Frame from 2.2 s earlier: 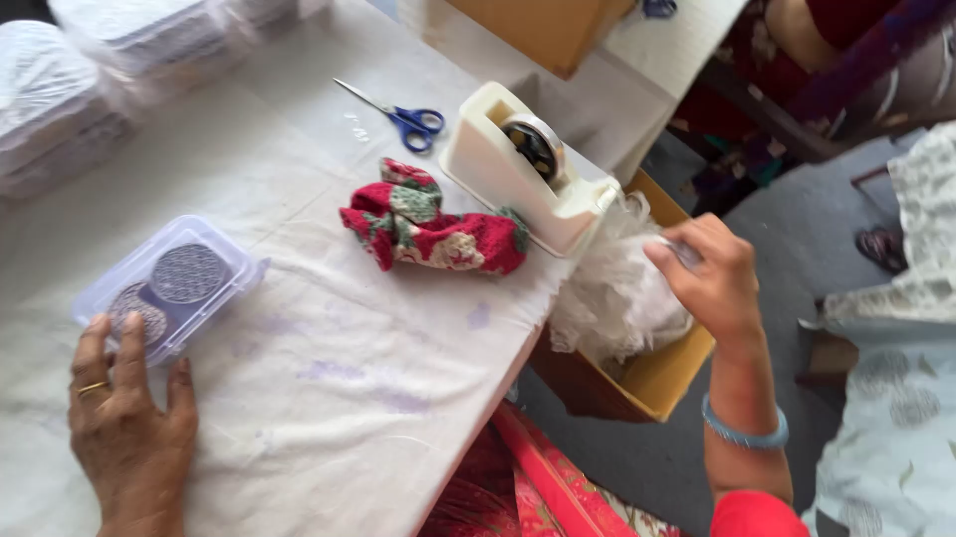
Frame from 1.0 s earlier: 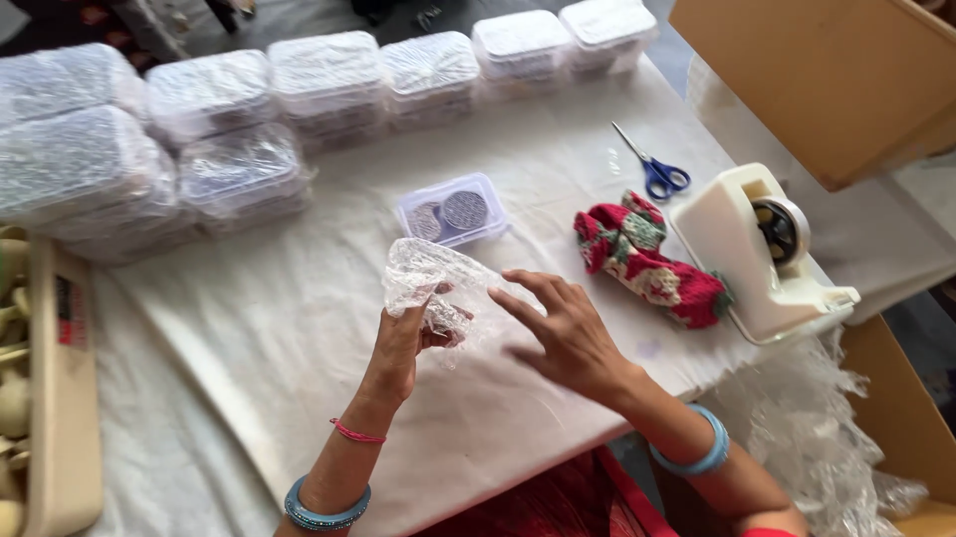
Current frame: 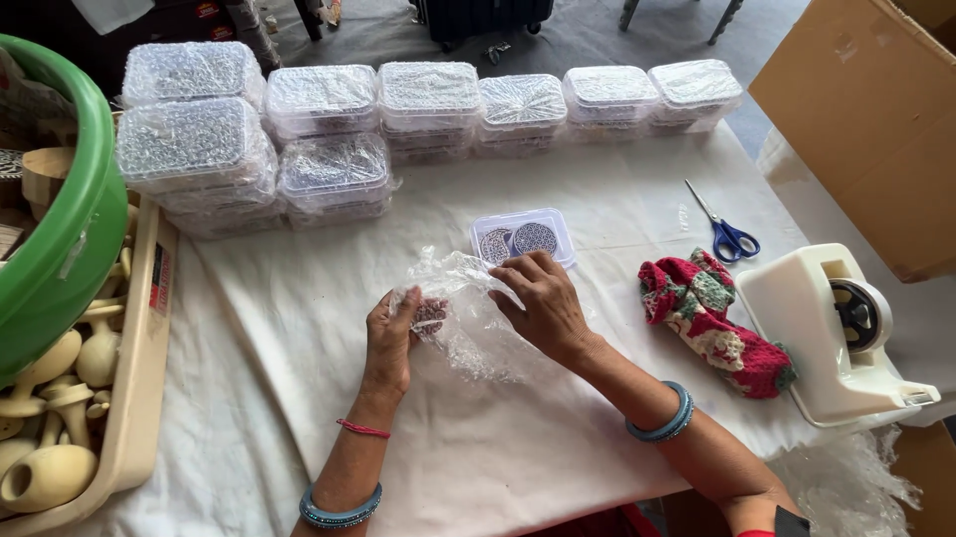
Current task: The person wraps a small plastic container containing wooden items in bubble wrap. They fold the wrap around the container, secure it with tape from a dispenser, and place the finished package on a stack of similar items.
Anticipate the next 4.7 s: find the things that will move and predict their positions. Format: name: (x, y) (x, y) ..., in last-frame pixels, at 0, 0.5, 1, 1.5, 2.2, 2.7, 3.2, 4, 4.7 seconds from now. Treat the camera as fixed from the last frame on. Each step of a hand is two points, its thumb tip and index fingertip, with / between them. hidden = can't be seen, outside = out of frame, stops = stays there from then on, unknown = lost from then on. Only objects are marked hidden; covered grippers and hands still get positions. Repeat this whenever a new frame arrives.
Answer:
clear bubble wrap sheet: (478, 319) (495, 325) (505, 325) (507, 336) (526, 338) (516, 329) (516, 322) (527, 315) (540, 320)
left hand: (414, 291)/(425, 295) (438, 312)/(425, 279) (431, 311)/(434, 289) (455, 320)/(426, 274) (492, 337)/(454, 267) (450, 260)/(460, 277) (442, 253)/(454, 271) (528, 338)/(514, 323) (535, 357)/(501, 305)
right hand: (490, 293)/(494, 271) (516, 283)/(524, 284) (541, 260)/(544, 262) (523, 278)/(518, 264) (550, 257)/(542, 249) (570, 253)/(555, 252) (554, 251)/(553, 265) (552, 256)/(574, 272) (566, 251)/(579, 249)

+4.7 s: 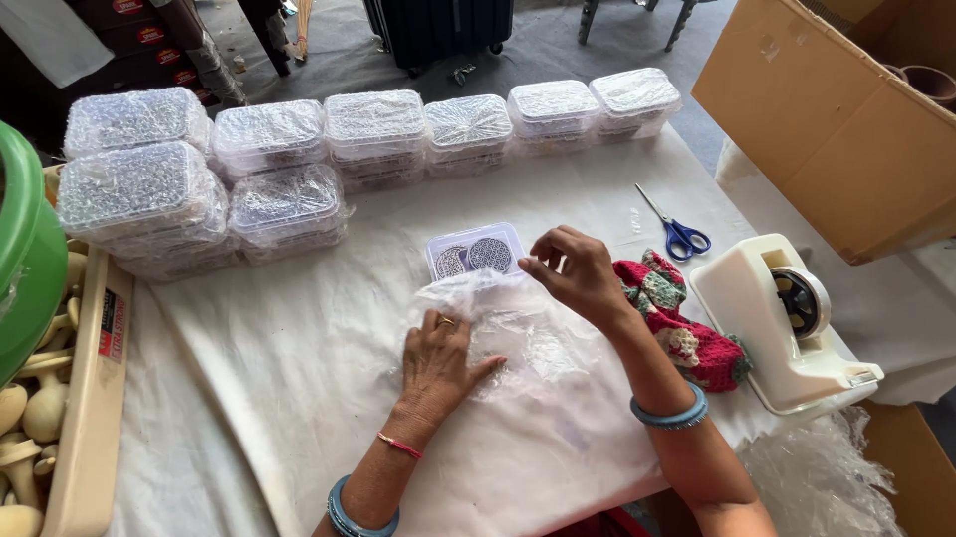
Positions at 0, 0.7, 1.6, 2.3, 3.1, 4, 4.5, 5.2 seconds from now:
clear bubble wrap sheet: (505, 331) (445, 321) (458, 315) (469, 311) (476, 280) (473, 267) stops
left hand: (504, 368)/(469, 319) (519, 388)/(501, 344) (456, 330)/(448, 324) (374, 290)/(379, 276) (408, 242)/(400, 206) (401, 240)/(402, 221) (504, 269)/(465, 223) (476, 319)/(433, 221)
right hand: (521, 262)/(535, 259) (523, 348)/(494, 311) (519, 327)/(504, 307) (539, 279)/(550, 290) (543, 248)/(538, 248) (513, 258)/(534, 224) (536, 255)/(538, 223) (501, 274)/(517, 221)

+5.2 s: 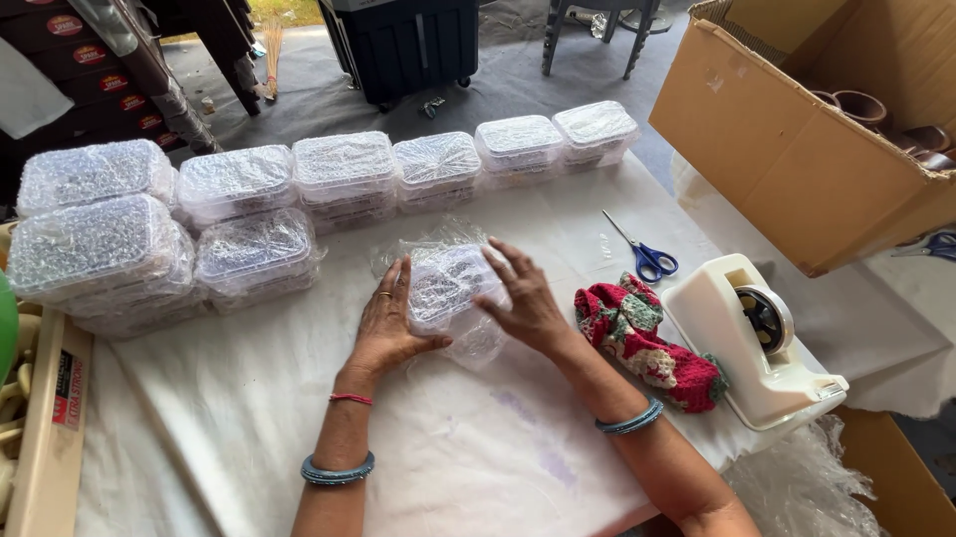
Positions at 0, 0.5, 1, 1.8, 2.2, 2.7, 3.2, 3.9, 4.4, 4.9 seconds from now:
small clear lidded container with round wooden blocks: (451, 285) (444, 287) (448, 288) (445, 290) (445, 290) (440, 287) (447, 290) (460, 323) (451, 326) (455, 307)
clear bubble wrap sheet: (450, 292) (443, 301) (442, 291) (443, 296) (439, 301) (443, 307) (449, 305) (463, 348) (454, 351) (454, 305)
left hand: (452, 350)/(403, 255) (421, 318)/(378, 286) (376, 320)/(369, 293) (381, 317)/(372, 293) (364, 322)/(362, 302) (371, 299)/(358, 282) (456, 326)/(433, 267) (466, 367)/(428, 279) (445, 382)/(408, 277) (372, 288)/(411, 285)
right hand: (473, 303)/(485, 250) (485, 326)/(475, 259) (518, 306)/(484, 252) (466, 357)/(461, 354) (503, 356)/(510, 363) (472, 334)/(466, 286) (484, 299)/(486, 286) (495, 290)/(494, 278) (485, 369)/(474, 283) (512, 279)/(505, 296)

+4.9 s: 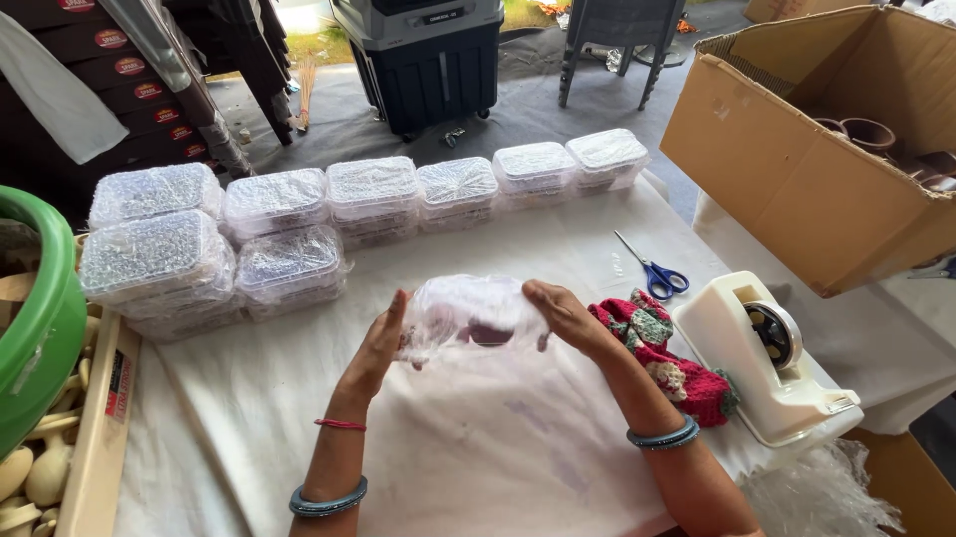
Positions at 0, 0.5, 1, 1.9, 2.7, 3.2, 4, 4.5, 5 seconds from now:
clear bubble wrap sheet: (472, 313) (471, 318) (471, 324) (461, 317) (461, 318) (470, 317) (471, 337) (480, 342) (480, 343)
left hand: (397, 292)/(431, 294) (393, 295)/(374, 289) (409, 309)/(403, 308) (421, 330)/(416, 325) (382, 291)/(379, 290) (475, 348)/(464, 302) (468, 340)/(469, 331) (467, 359)/(454, 319) (466, 356)/(455, 323)
right hand: (528, 289)/(521, 307) (543, 265)/(541, 268) (538, 282)/(536, 271) (501, 331)/(495, 313) (511, 303)/(513, 296) (533, 285)/(531, 273) (488, 328)/(490, 294) (517, 319)/(519, 319) (533, 335)/(512, 287)

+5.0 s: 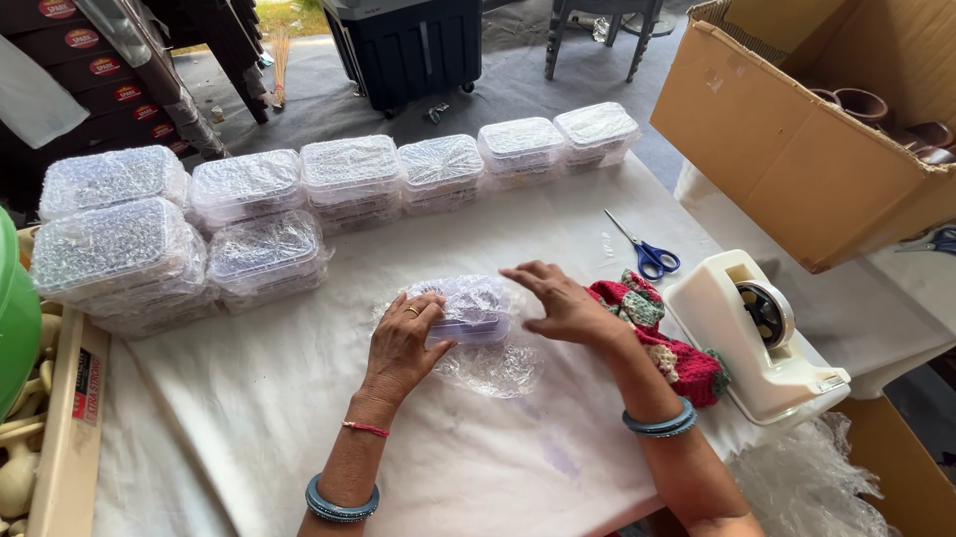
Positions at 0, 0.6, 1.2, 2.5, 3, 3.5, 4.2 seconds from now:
clear bubble wrap sheet: (471, 331) (472, 332) (472, 332) (456, 335) (462, 333) (459, 331) (449, 314)
left hand: (456, 345)/(444, 311) (459, 347)/(456, 309) (457, 346)/(455, 309) (385, 328)/(387, 289) (431, 316)/(443, 302) (452, 325)/(444, 324) (462, 348)/(441, 326)
right hand: (525, 321)/(501, 272) (512, 316)/(530, 306) (570, 283)/(570, 280) (474, 351)/(451, 316) (480, 348)/(452, 312) (487, 355)/(494, 339) (479, 308)/(484, 302)

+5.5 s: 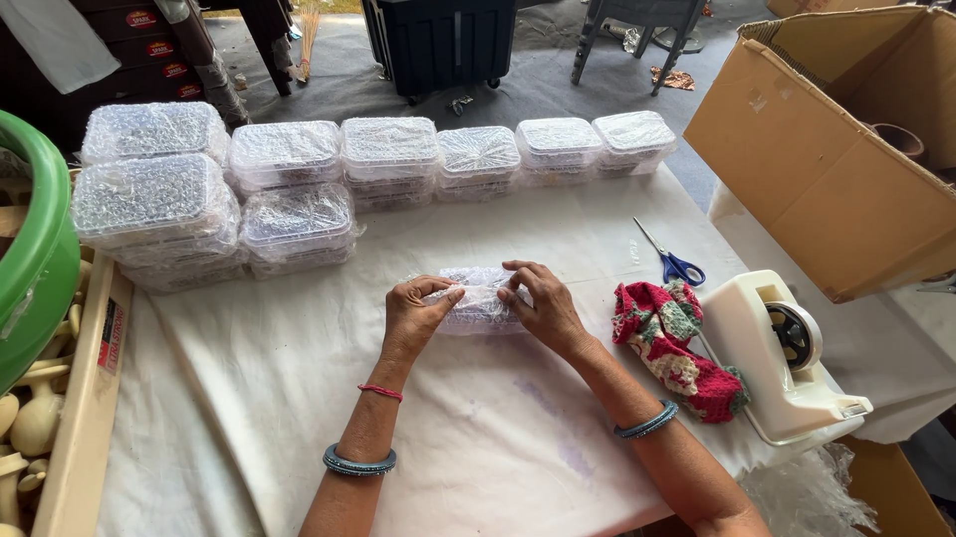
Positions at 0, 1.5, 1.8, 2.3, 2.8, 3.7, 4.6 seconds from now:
left hand: (461, 292)/(457, 288) (502, 323)/(495, 298) (501, 324)/(494, 295) (500, 324)/(488, 295) (498, 326)/(487, 291) (474, 304)/(460, 270) (456, 297)/(437, 263)
right hand: (499, 292)/(514, 291) (543, 250)/(543, 256) (518, 292)/(528, 255) (492, 305)/(482, 272) (494, 307)/(484, 278) (502, 271)/(505, 235) (482, 280)/(486, 251)

